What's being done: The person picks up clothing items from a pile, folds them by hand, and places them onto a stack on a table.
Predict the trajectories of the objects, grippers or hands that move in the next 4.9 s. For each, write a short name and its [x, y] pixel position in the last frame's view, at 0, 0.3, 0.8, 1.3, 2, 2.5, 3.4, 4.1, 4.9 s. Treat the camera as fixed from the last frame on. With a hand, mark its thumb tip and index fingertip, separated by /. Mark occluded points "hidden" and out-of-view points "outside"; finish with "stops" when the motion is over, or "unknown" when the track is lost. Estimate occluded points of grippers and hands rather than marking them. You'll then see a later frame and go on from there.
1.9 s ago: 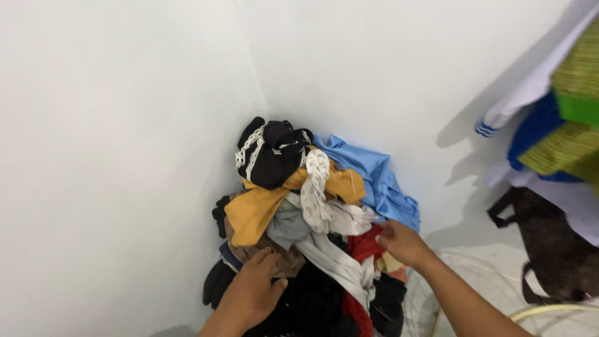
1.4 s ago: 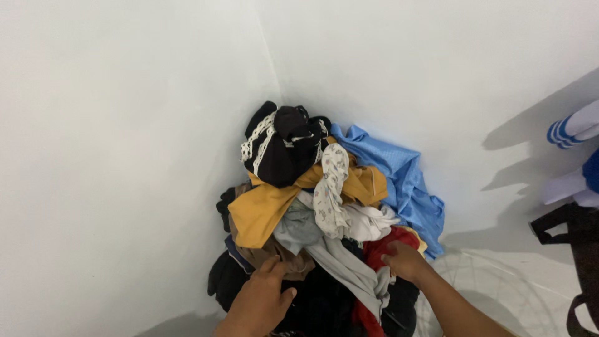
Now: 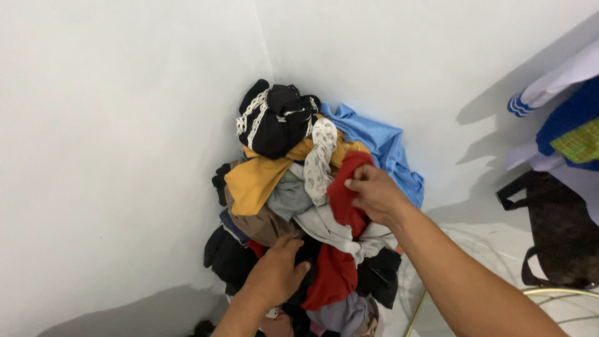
red garment: [348, 198] [371, 275] stops
light grey garment: [329, 230] [329, 230] [329, 230] [340, 249] [323, 232] [296, 303] [362, 227] [328, 144] [328, 144]
brown shorts: [262, 225] [262, 225] [262, 225] [262, 225] [262, 225] [262, 225] [262, 225] [268, 218] [197, 322]
left hand: [306, 266]/[300, 241] [305, 286]/[299, 260] [294, 324]/[288, 295] outside/[275, 317] outside/[280, 303] outside/[296, 333] [296, 320]/[305, 296] [232, 329]/[237, 321] [233, 297]/[218, 278]
right hand: [348, 178]/[359, 178] [363, 202]/[357, 191] [361, 285]/[361, 276] [372, 284]/[382, 271] [327, 207]/[318, 201] [265, 297]/[262, 289] [357, 241]/[339, 213] [299, 257]/[302, 239] [213, 326]/[197, 302]

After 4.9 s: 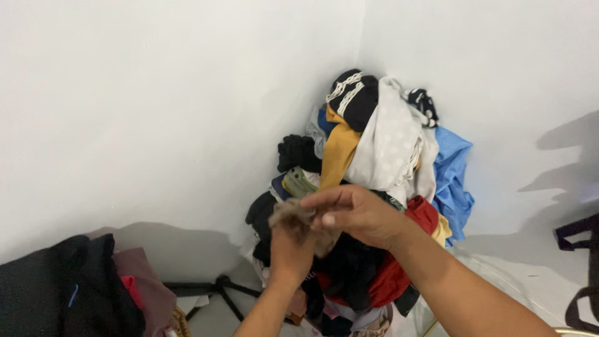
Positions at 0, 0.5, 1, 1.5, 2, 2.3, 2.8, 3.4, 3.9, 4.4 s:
brown shorts: [301, 225] [312, 277] outside hidden hidden hidden hidden hidden hidden hidden
left hand: [321, 221]/[308, 207] [283, 226]/[287, 229] [242, 326]/[259, 303] outside outside unknown
right hand: [326, 220]/[308, 208] [347, 228]/[343, 192] outside outside outside unknown

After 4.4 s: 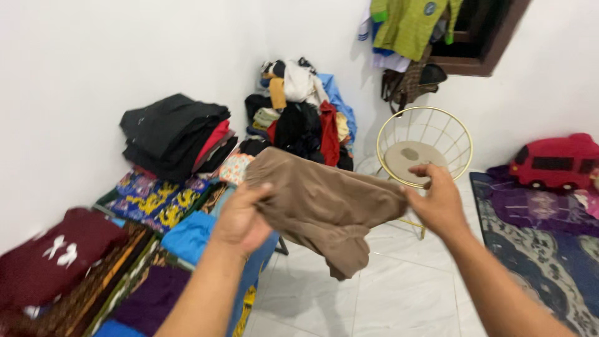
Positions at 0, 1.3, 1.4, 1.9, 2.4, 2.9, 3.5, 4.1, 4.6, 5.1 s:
brown shorts: [323, 206] [331, 243] [334, 244] [302, 213] [354, 244] [348, 263] [356, 291] [338, 268] [330, 280] [323, 257]
left hand: [269, 185]/[281, 165] [267, 187]/[287, 192] [260, 186]/[281, 190] [236, 164]/[250, 156] [263, 209]/[269, 204] [285, 225]/[290, 226] [298, 294]/[294, 288] [280, 279]/[286, 266] [281, 300]/[291, 278] [293, 253]/[294, 233]
right hand: [402, 193]/[411, 174] [385, 230]/[392, 236] [392, 242]/[396, 245] [379, 303]/[381, 287] [426, 229]/[414, 227] [433, 268]/[431, 258] [445, 262]/[445, 257] [429, 259]/[436, 257] [414, 251]/[412, 251] [400, 229]/[397, 212]

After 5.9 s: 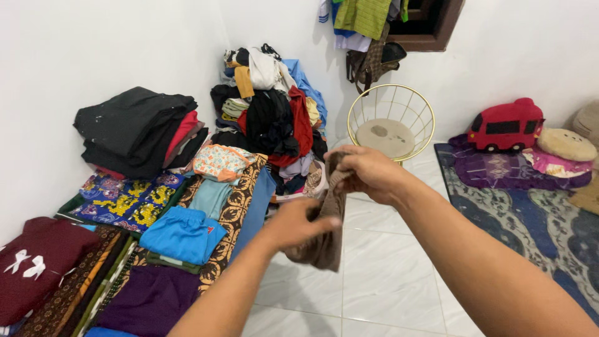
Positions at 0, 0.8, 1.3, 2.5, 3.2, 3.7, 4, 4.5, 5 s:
brown shorts: [325, 215] [345, 236] [326, 231] [259, 234] [146, 308] outside outside outside [163, 255]
left hand: [332, 217]/[326, 213] [341, 231]/[341, 239] [287, 176]/[331, 181] [195, 215]/[212, 198] outside/[45, 320] outside outside outside [14, 315]/[27, 297]
right hand: [341, 166]/[326, 158] [370, 166]/[363, 158] [356, 168]/[348, 164] [316, 156]/[303, 162] [181, 174]/[181, 182] [56, 235]/[54, 236] [61, 229]/[50, 234] [104, 193]/[96, 192] [193, 146]/[182, 142]

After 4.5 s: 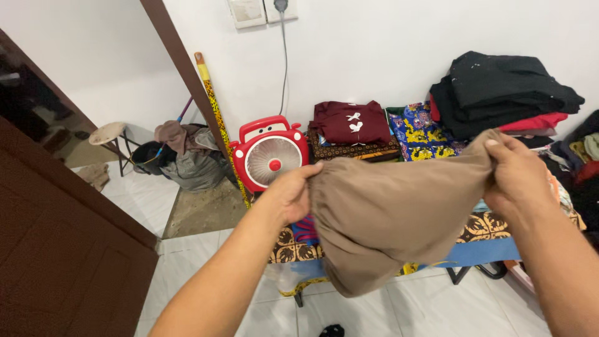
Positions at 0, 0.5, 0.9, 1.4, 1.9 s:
brown shorts: [388, 215] [466, 215] [497, 234] [540, 275] outside
left hand: [321, 166]/[336, 171] [390, 160]/[398, 156] [491, 178]/[492, 177] [594, 221]/[592, 216] [563, 271]/[564, 271]
right hand: [491, 140]/[485, 134] outside/[598, 156] outside outside outside

